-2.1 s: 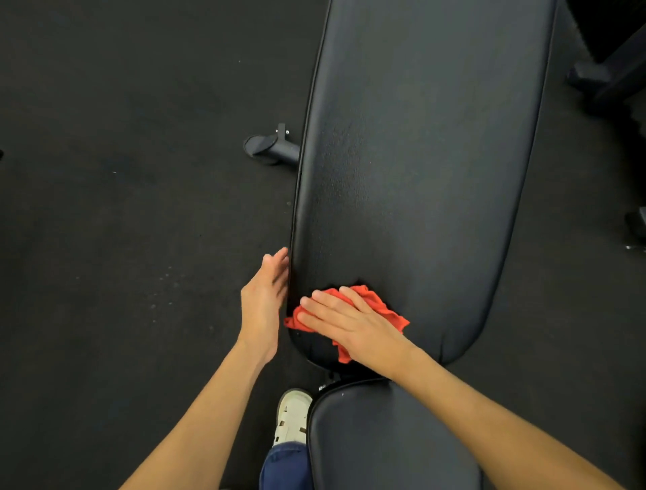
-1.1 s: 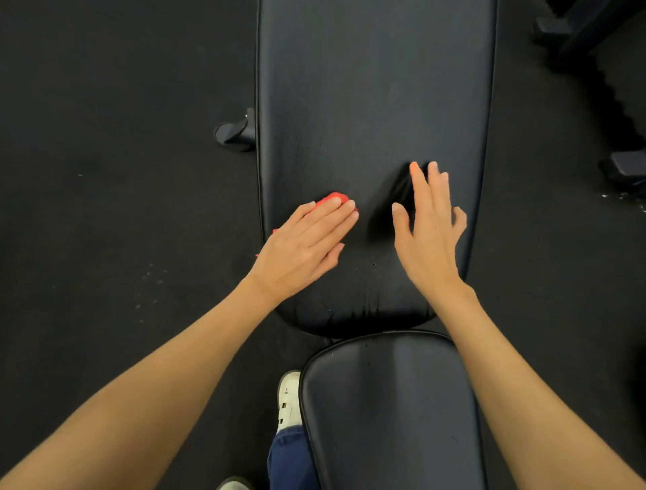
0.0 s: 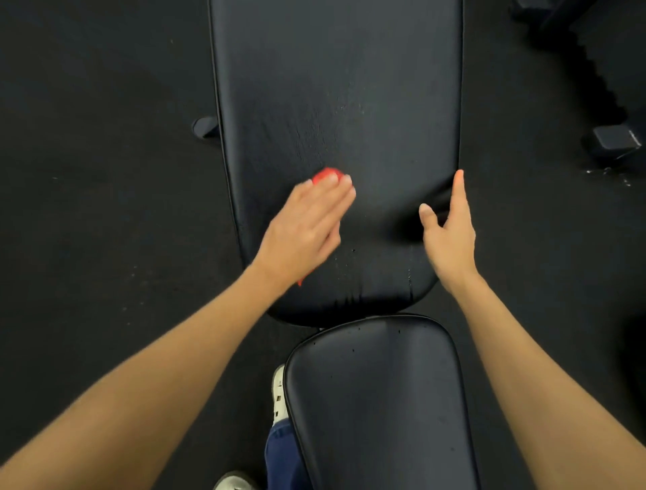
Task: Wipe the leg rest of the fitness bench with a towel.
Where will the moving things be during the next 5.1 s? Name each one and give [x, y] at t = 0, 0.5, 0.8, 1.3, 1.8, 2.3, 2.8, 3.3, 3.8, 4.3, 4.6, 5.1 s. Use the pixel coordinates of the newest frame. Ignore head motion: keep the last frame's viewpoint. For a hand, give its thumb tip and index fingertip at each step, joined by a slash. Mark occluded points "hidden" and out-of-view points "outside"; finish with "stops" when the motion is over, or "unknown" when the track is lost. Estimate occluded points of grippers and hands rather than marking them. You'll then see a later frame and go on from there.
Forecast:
red towel: [323, 182] [318, 237] [356, 111] [330, 290] [387, 219] [344, 283] [378, 76] [383, 166] [431, 166] [387, 287] [449, 188] [445, 211]
left hand: [331, 216]/[344, 190] [334, 218]/[348, 183] [355, 81]/[368, 42] [347, 305]/[373, 297] [395, 200]/[411, 183] [360, 284]/[384, 284] [407, 73]/[413, 37] [395, 151]/[422, 128] [440, 142]/[461, 124] [396, 274]/[424, 273] [456, 167]/[479, 142] [394, 307]/[415, 311]
right hand: [426, 205]/[463, 168] [430, 211]/[463, 168] [430, 211]/[465, 168] [432, 214]/[464, 168] [437, 216]/[464, 174] [445, 223]/[458, 196] [442, 220]/[458, 193] [454, 204]/[455, 186] [463, 209]/[455, 204] [457, 249]/[441, 244] [457, 254]/[439, 249] [472, 265]/[458, 265]

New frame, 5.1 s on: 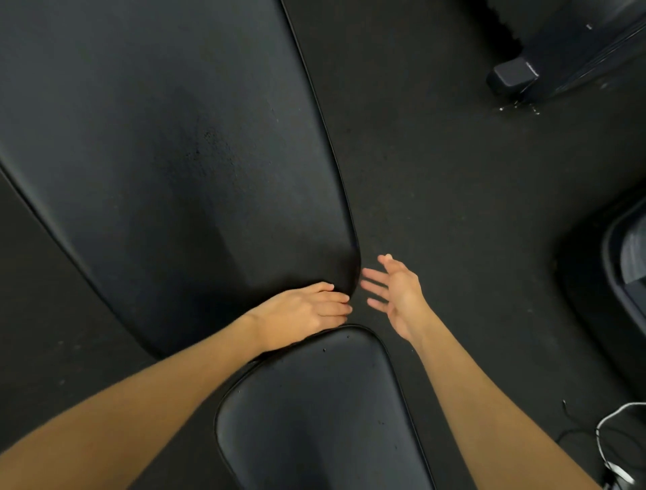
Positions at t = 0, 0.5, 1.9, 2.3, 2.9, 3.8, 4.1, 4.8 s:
red towel: [337, 219] [342, 240] [256, 79] [189, 189] [137, 114] [50, 95] [106, 143] [87, 139]
left hand: [320, 322]/[342, 319] [336, 237]/[359, 211] outside outside outside/[9, 53] outside outside outside
right hand: [386, 258]/[377, 258] [392, 240]/[386, 234] [230, 78]/[266, 35] [184, 222]/[150, 192] [125, 167]/[88, 116] [58, 165]/outside [151, 149]/[72, 168] [132, 178]/[35, 153]

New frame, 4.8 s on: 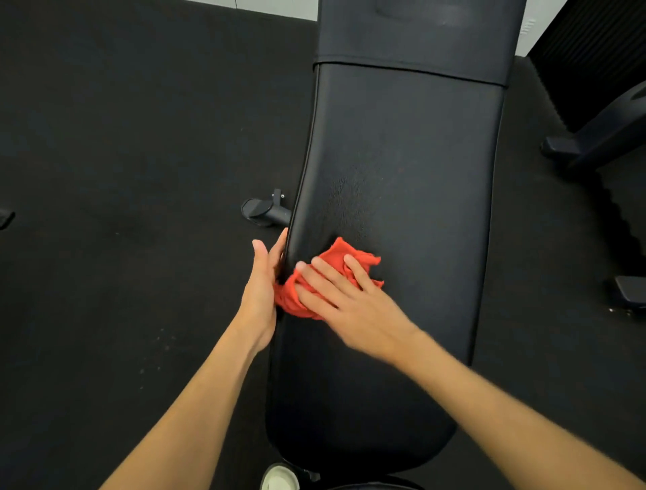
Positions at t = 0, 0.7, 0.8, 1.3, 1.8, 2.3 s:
red towel: [328, 280] [341, 246] [331, 309] [429, 269] [376, 444] outside
left hand: [264, 239]/[297, 234] [265, 240]/[296, 233] [275, 243]/[302, 234] [286, 288]/[276, 264] [366, 450]/[353, 425] outside
right hand: [337, 310]/[301, 281] [325, 275]/[313, 236] [340, 341]/[306, 309] [425, 283]/[422, 247] [385, 456]/[375, 416] outside

